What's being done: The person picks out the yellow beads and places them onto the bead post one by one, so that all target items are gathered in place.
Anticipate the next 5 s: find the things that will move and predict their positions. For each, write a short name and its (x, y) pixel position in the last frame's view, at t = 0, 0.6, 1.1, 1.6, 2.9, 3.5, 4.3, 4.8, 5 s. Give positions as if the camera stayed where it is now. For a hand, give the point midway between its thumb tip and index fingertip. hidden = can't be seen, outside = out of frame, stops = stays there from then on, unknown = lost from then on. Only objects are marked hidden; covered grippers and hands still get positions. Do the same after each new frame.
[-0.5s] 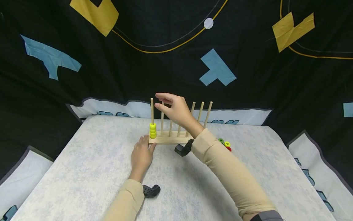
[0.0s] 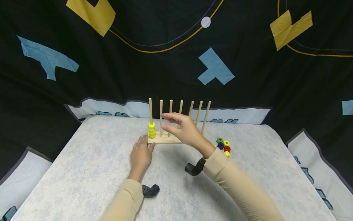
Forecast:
yellow bead: (227, 153) (227, 153) (227, 153) hidden (225, 154) (228, 156) (229, 157) (226, 153) (219, 151)
right hand: (158, 121) (166, 144) (180, 154) (204, 154) (219, 152) (221, 154) (222, 156) (218, 151) (212, 148)

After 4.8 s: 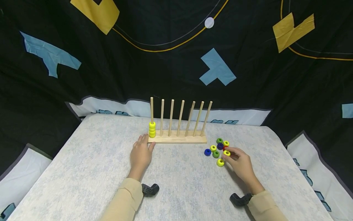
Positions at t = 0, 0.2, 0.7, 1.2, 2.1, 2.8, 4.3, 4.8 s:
yellow bead: (227, 153) (220, 151) (204, 146) (195, 132) (183, 100) (169, 94) (152, 121) (152, 121)
right hand: (219, 151) (213, 149) (196, 144) (187, 131) (176, 99) (162, 94) (145, 94) (149, 101)

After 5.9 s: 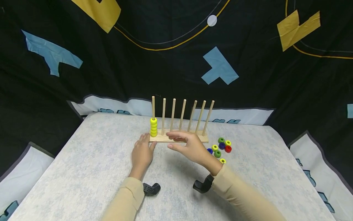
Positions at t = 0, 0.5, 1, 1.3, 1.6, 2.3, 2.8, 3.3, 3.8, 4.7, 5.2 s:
yellow bead: (223, 161) (223, 161) (223, 161) (223, 161) (223, 161) (222, 162) (223, 162) (222, 162) (223, 160) (202, 145) (198, 126)
right hand: (163, 140) (180, 153) (203, 153) (213, 154) (217, 157) (216, 159) (215, 160) (215, 160) (217, 158) (196, 144) (191, 125)

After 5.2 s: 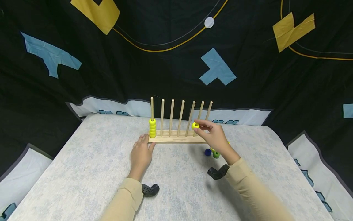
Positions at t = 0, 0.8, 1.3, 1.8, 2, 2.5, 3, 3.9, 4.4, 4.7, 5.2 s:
yellow bead: (196, 126) (179, 98) (168, 95) (155, 95) (153, 96) (152, 117) stops
right hand: (190, 125) (174, 98) (162, 94) (150, 95) (148, 95) (147, 96) (149, 100) (163, 136) (180, 147) (194, 145) (220, 140)

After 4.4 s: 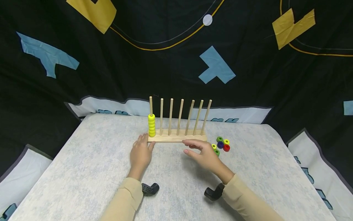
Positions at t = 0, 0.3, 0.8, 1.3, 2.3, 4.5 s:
yellow bead: (226, 142) (226, 142) (226, 142) (226, 142) (227, 142) (202, 136)
right hand: (179, 146) (194, 144) (220, 139) (223, 140) (223, 140) (198, 134)

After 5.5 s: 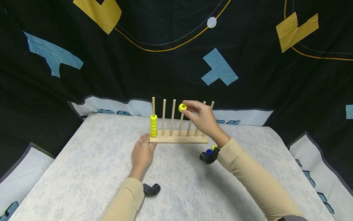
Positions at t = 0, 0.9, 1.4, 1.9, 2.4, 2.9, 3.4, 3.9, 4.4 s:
yellow bead: (183, 107) (158, 95) (154, 96) (154, 113) stops
right hand: (178, 107) (154, 95) (150, 96) (152, 95) (162, 108) (171, 136) (192, 147) (210, 144) (208, 145)

